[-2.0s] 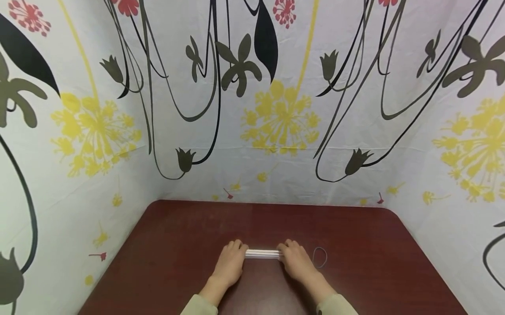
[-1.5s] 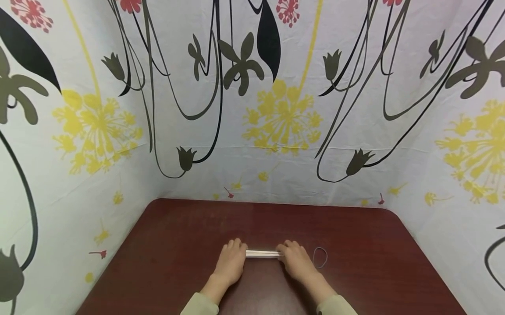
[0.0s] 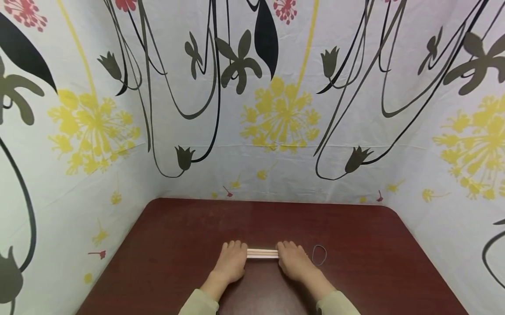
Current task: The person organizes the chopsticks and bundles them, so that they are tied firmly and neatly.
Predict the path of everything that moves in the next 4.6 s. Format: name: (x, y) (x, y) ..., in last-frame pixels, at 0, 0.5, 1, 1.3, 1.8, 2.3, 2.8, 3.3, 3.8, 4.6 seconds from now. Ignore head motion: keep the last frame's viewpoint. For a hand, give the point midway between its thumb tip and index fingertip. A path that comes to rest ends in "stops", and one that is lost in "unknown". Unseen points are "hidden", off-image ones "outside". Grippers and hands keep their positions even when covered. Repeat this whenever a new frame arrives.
bunch of pastel chopsticks: (264, 254) (262, 255) (258, 256) (258, 250) (257, 248) (257, 246) (258, 247) (257, 248) stops
left hand: (248, 260) (249, 256) (241, 260) (242, 255) (245, 245) (246, 242) (248, 236) (248, 244) (243, 243) (235, 245)
right hand: (284, 256) (284, 258) (277, 258) (291, 237) (292, 230) (295, 225) (299, 232) (293, 229) (301, 225) (310, 237)

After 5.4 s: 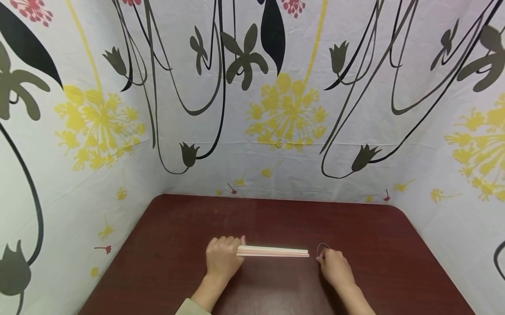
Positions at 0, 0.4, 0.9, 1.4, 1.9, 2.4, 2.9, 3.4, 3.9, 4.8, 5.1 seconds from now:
bunch of pastel chopsticks: (261, 251) (261, 253) (261, 253) (260, 254) (259, 252) (258, 249) (257, 247) (255, 243) (257, 241) (260, 244) (258, 246)
blue rubber band: (323, 249) (319, 251) (319, 249) (316, 244) (309, 245) (304, 246) (296, 248) (293, 249) (291, 249) (288, 249) (293, 250)
right hand: (324, 261) (324, 258) (325, 251) (321, 245) (315, 246) (310, 250) (305, 257) (299, 264) (284, 270) (288, 256) (298, 254)

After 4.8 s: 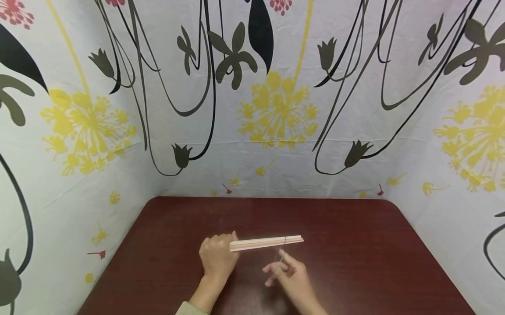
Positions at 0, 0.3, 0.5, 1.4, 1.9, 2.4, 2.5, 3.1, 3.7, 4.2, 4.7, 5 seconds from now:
bunch of pastel chopsticks: (254, 243) (252, 246) (252, 248) (254, 252) (251, 244) (249, 243) (249, 243) (251, 246) (256, 251) stops
blue rubber band: (282, 248) (287, 248) (291, 248) (290, 252) (287, 249) (281, 250) (280, 249) (284, 247) (293, 250) (293, 254) (288, 251) (289, 253)
right hand: (282, 254) (292, 252) (304, 253) (291, 258) (294, 256) (273, 277) (273, 275) (284, 256) (305, 251) (299, 250) (303, 249) (299, 254)

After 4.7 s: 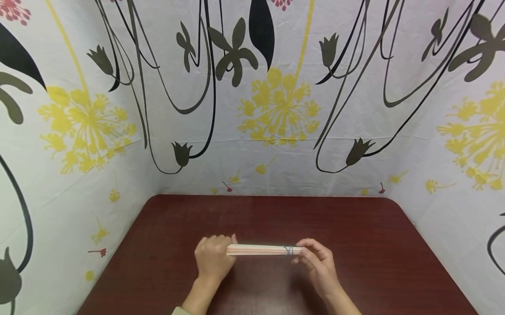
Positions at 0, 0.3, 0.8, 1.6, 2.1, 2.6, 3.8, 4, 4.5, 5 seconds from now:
bunch of pastel chopsticks: (254, 250) (255, 251) (260, 254) (256, 253) (261, 254) (260, 252) (265, 253) (267, 255) (261, 251) (270, 254)
blue rubber band: (289, 250) (290, 252) (290, 255) (287, 254) (287, 256) (285, 254) (282, 254) (280, 256) (273, 251) (271, 252)
left hand: (234, 244) (233, 244) (237, 247) (234, 245) (239, 247) (238, 244) (241, 249) (243, 249) (238, 243) (247, 244)
right hand: (304, 248) (300, 253) (290, 257) (296, 256) (288, 258) (292, 257) (285, 256) (281, 257) (285, 253) (274, 253)

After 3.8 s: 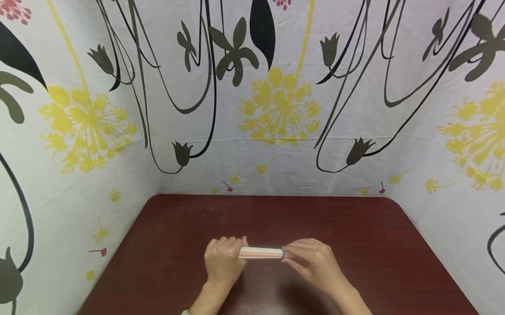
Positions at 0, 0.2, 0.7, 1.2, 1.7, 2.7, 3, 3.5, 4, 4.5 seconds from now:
bunch of pastel chopsticks: (266, 253) (268, 255) (262, 250) (271, 253) (265, 253) (268, 254) (267, 256) (259, 250) (266, 247) (262, 242)
blue rubber band: (283, 254) (281, 255) (274, 250) (272, 252) (270, 253) (268, 254) (265, 256) (260, 250) (269, 247) (262, 242)
right hand: (286, 256) (282, 257) (286, 252) (275, 253) (279, 254) (270, 256) (269, 257) (288, 252) (299, 250) (301, 246)

